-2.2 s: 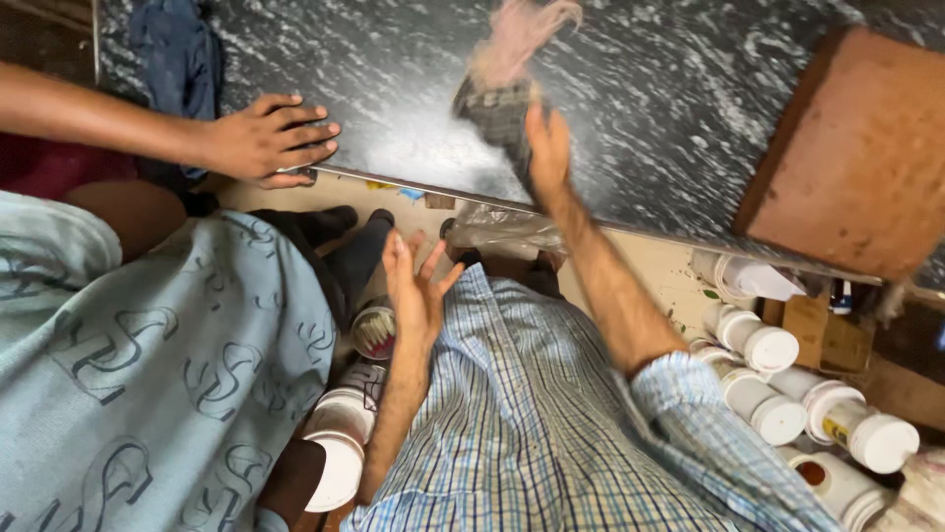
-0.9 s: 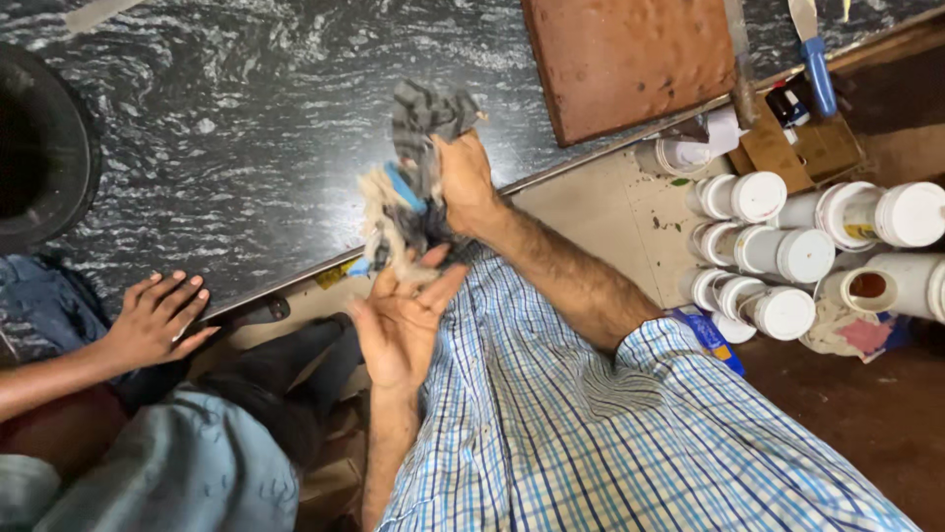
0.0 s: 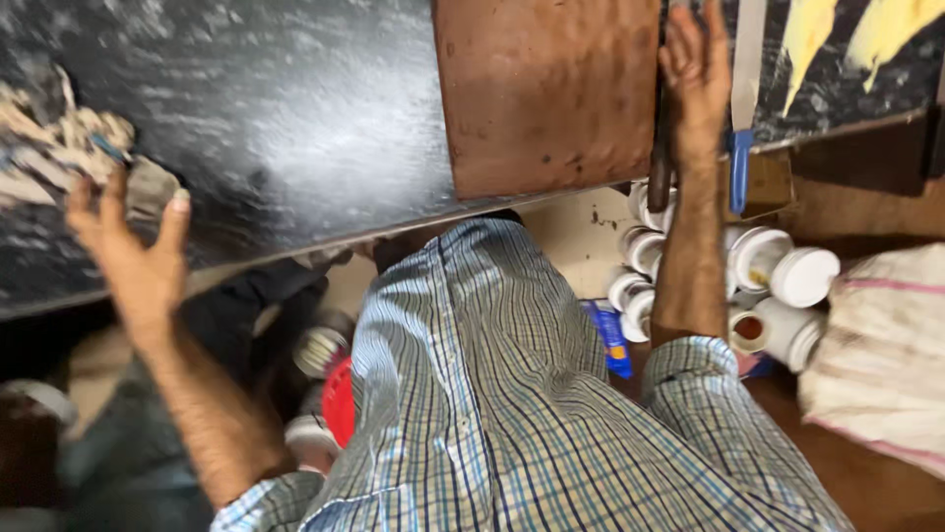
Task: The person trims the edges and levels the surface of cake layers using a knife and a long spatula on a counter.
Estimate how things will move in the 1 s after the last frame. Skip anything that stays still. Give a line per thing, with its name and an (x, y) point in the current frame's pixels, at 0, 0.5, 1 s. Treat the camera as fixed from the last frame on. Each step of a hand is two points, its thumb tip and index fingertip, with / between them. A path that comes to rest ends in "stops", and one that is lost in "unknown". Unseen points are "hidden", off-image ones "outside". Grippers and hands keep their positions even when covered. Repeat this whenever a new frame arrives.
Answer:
square brown cake layer: (546, 89) (546, 89) (298, 204)
left hand: (199, 215)/(128, 182) (300, 274)/(244, 267) (304, 265)/(224, 251)
right hand: (696, 71)/(707, 12) (583, 117)/(582, 95) (414, 183)/(416, 124)

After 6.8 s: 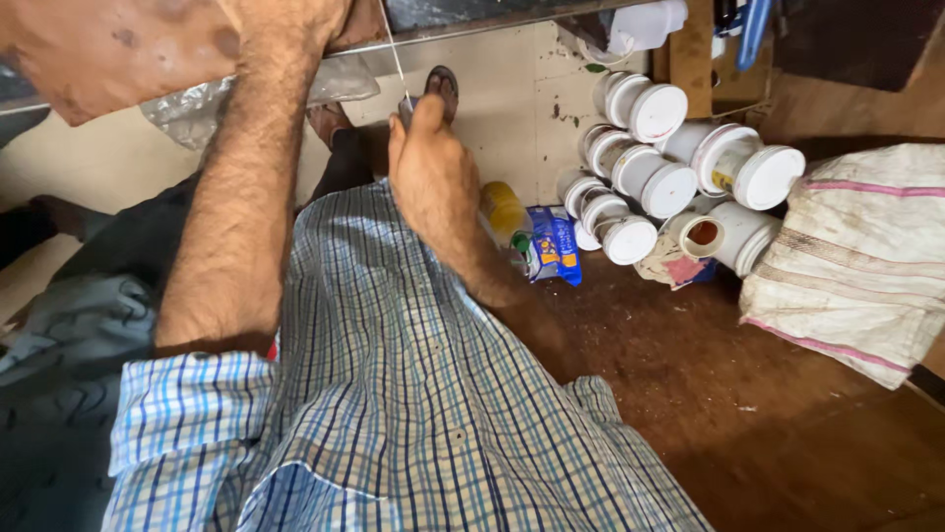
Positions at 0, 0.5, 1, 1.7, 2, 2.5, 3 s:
square brown cake layer: (162, 41) (162, 41) (162, 41) outside outside outside outside
long knife with dark handle: (399, 66) (405, 37) (427, 3) outside stops
right hand: (389, 112)/(421, 106) (403, 100)/(432, 99) (437, 98)/(465, 90) outside outside outside outside

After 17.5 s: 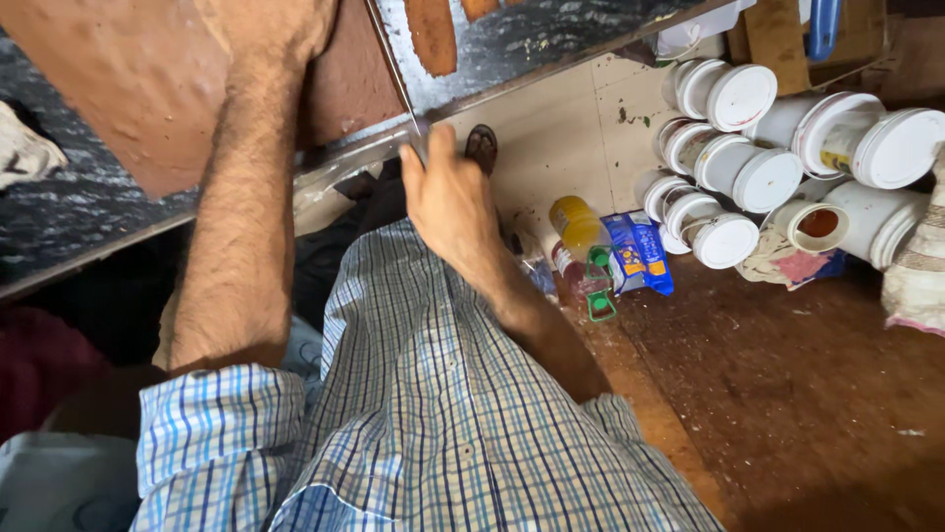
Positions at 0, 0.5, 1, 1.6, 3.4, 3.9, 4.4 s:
square brown cake layer: (199, 74) (199, 74) (199, 74) (199, 74) (199, 74) outside outside
long knife with dark handle: (396, 74) (407, 91) (476, 16) outside outside stops
right hand: (404, 149)/(431, 139) (412, 174)/(436, 170) (480, 139)/(500, 132) (427, 82)/(453, 31) outside outside outside

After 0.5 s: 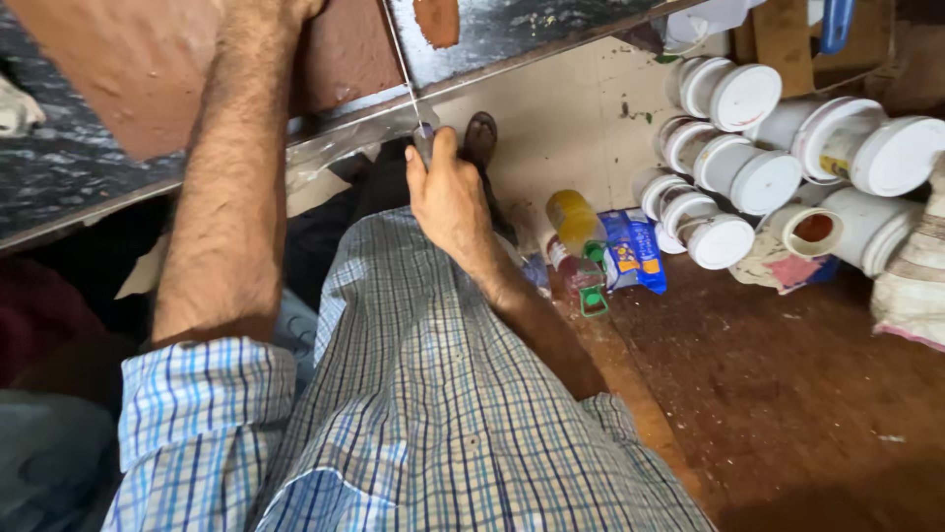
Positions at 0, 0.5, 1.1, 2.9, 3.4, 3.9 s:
square brown cake layer: (199, 56) (199, 56) (199, 56) (199, 56) outside outside
long knife with dark handle: (406, 74) (480, 0) outside outside stops
right hand: (411, 159)/(436, 155) (482, 126)/(502, 120) (431, 63)/(460, 11) outside outside outside

